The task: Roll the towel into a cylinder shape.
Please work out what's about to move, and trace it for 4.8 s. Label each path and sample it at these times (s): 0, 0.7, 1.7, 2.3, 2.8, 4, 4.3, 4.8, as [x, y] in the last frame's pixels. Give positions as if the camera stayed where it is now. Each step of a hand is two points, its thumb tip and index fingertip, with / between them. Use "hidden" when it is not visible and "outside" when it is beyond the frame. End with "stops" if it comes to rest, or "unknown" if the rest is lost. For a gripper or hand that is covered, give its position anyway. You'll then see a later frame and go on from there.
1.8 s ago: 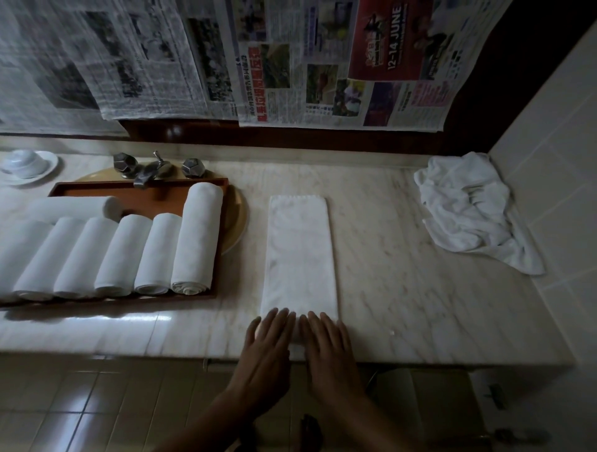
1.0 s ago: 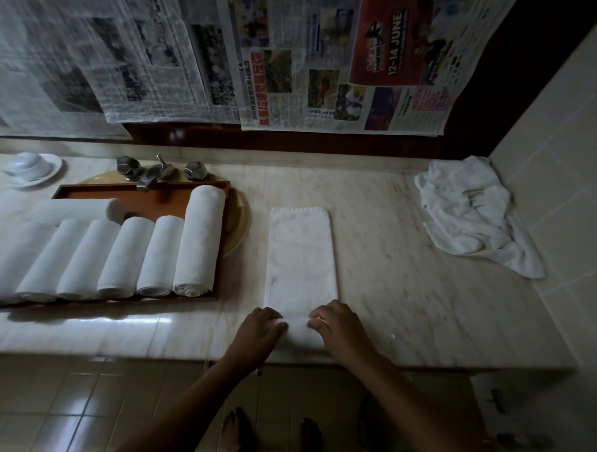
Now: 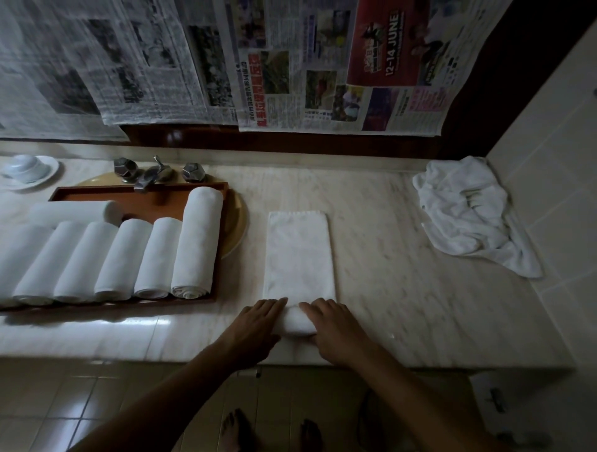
white hand towel: [298, 281] [301, 299] [302, 290] [300, 315] [303, 305] [302, 322] [301, 319] [301, 312]
left hand: [282, 336]/[284, 295] [275, 334]/[279, 322] [287, 342]/[286, 299] [278, 354]/[277, 330] [278, 330]/[273, 317] [282, 332]/[278, 322] [283, 322]/[277, 322] [290, 336]/[284, 308]
right hand: [313, 335]/[302, 302] [319, 322]/[324, 332] [306, 337]/[303, 299] [308, 355]/[311, 330] [298, 356]/[304, 326] [308, 331]/[312, 320] [310, 322]/[310, 311] [311, 347]/[302, 306]

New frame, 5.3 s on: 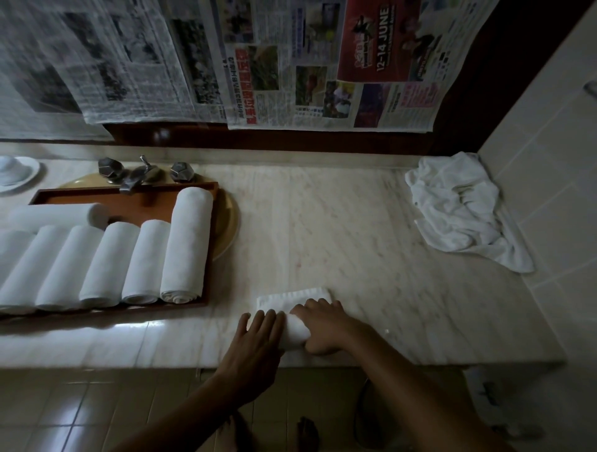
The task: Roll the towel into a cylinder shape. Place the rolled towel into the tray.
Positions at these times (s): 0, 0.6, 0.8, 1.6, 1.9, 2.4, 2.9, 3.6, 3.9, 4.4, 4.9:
white hand towel: [296, 322] [290, 304] [286, 302] [257, 324] [212, 292] [125, 187] [144, 215] [141, 217] [138, 214] stops
left hand: [280, 364]/[279, 324] [276, 312]/[255, 290] [269, 308]/[254, 305] [242, 312]/[231, 304] [185, 269]/[183, 259] [68, 228]/[64, 224] [59, 243]/[57, 229] [70, 219]/[83, 206] [55, 218]/[68, 202] [73, 265]/[66, 236] [85, 259]/[81, 236]
right hand: [308, 343]/[293, 309] [308, 331]/[287, 282] [304, 319]/[279, 274] [253, 363]/[252, 282] [199, 319]/[203, 271] [106, 210]/[129, 174] [132, 215]/[139, 202] [143, 216]/[139, 197] [140, 214]/[139, 195] [166, 253]/[173, 231] [186, 252]/[192, 232]

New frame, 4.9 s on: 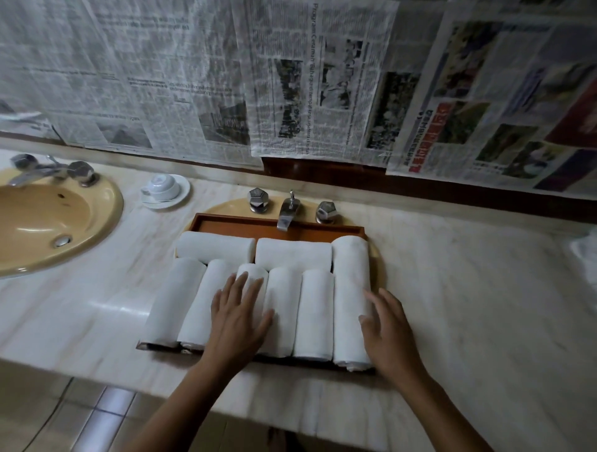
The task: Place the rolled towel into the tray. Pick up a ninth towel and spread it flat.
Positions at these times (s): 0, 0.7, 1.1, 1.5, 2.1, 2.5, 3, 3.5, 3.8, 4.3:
white hand towel with small label: [588, 261] [588, 261] [588, 261] outside outside [531, 334] [449, 381] outside outside [455, 427]
left hand: [271, 309]/[259, 280] [487, 327]/[480, 312] [589, 337]/outside outside outside outside [520, 377]/[529, 361] outside/[535, 446] outside [446, 441]/[446, 445]
right hand: [365, 317]/[367, 293] [583, 370]/[584, 350] outside outside outside outside outside outside outside outside

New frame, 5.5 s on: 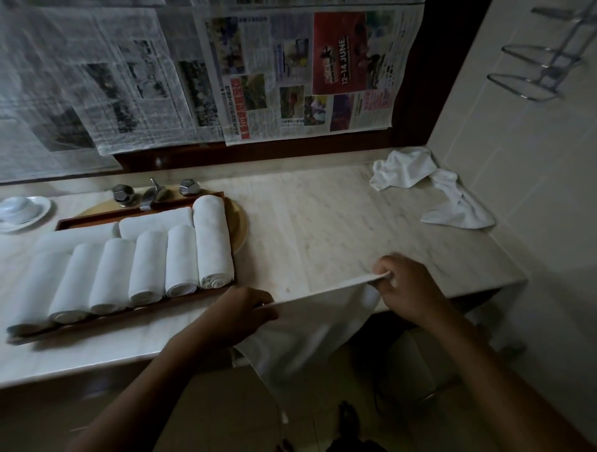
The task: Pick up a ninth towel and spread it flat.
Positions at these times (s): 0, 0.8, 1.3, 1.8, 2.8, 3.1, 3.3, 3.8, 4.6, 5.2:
white hand towel with small label: [306, 334] [341, 310] [330, 253] [320, 237] [318, 239] [320, 243] [320, 239] [324, 244] [325, 248] [323, 250]
left hand: [278, 311]/[270, 318] [282, 267]/[274, 271] [266, 170]/[266, 172] [293, 182]/[284, 171] [303, 202]/[295, 190] [275, 208]/[264, 197] [316, 221]/[307, 211] [311, 246]/[301, 232] [317, 274]/[306, 254] [318, 283]/[306, 262]
right hand: [375, 283]/[379, 283] [389, 250]/[396, 250] [362, 163]/[364, 164] [330, 181]/[331, 166] [319, 200]/[319, 189] [356, 192]/[361, 184] [328, 222]/[329, 206] [346, 233]/[349, 215] [348, 260]/[350, 243] [350, 272]/[351, 253]

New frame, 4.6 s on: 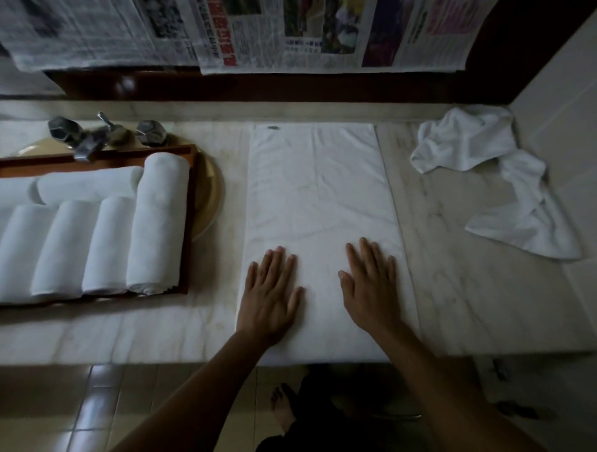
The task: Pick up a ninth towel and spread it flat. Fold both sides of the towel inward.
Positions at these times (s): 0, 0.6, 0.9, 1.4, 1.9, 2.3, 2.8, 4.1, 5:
white hand towel with small label: [322, 244] [317, 248] [316, 249] [316, 249] [309, 251] [324, 244] [318, 254] [294, 248] [294, 247]
left hand: [297, 289]/[288, 257] [294, 306]/[284, 272] [297, 300]/[284, 274] [368, 229]/[353, 210] [390, 223]/[375, 209] [410, 223]/[384, 216] [347, 196]/[350, 209] [253, 220]/[250, 226] [251, 237]/[247, 244]
right hand: [345, 274]/[354, 248] [342, 294]/[351, 265] [347, 292]/[351, 271] [380, 177]/[384, 162] [367, 135]/[370, 131] [384, 116]/[381, 119] [346, 114]/[339, 109] [271, 135]/[278, 135] [277, 176]/[269, 161]

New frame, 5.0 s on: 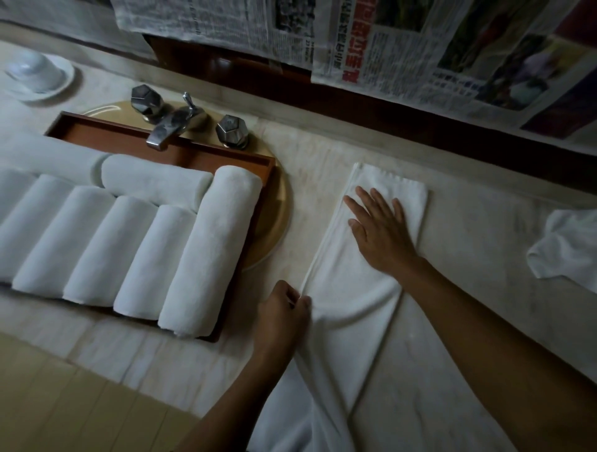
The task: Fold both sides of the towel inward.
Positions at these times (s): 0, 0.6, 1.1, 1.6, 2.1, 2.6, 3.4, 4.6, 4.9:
white hand towel with small label: [345, 308] [345, 318] [342, 313] [342, 328] [337, 335] [340, 327] [331, 344] [337, 336] [340, 322]
left hand: [305, 293]/[299, 301] [320, 325]/[317, 334] [284, 337]/[276, 344] [294, 331]/[293, 343] [288, 422]/[290, 427] [272, 423]/[255, 434] outside outside/[244, 444] outside
right hand: [355, 221]/[350, 199] [334, 260]/[328, 235] [335, 254]/[329, 228] [329, 291]/[315, 266] [334, 291]/[319, 266] [321, 318]/[311, 286] [300, 359]/[293, 324] outside outside/[323, 444]

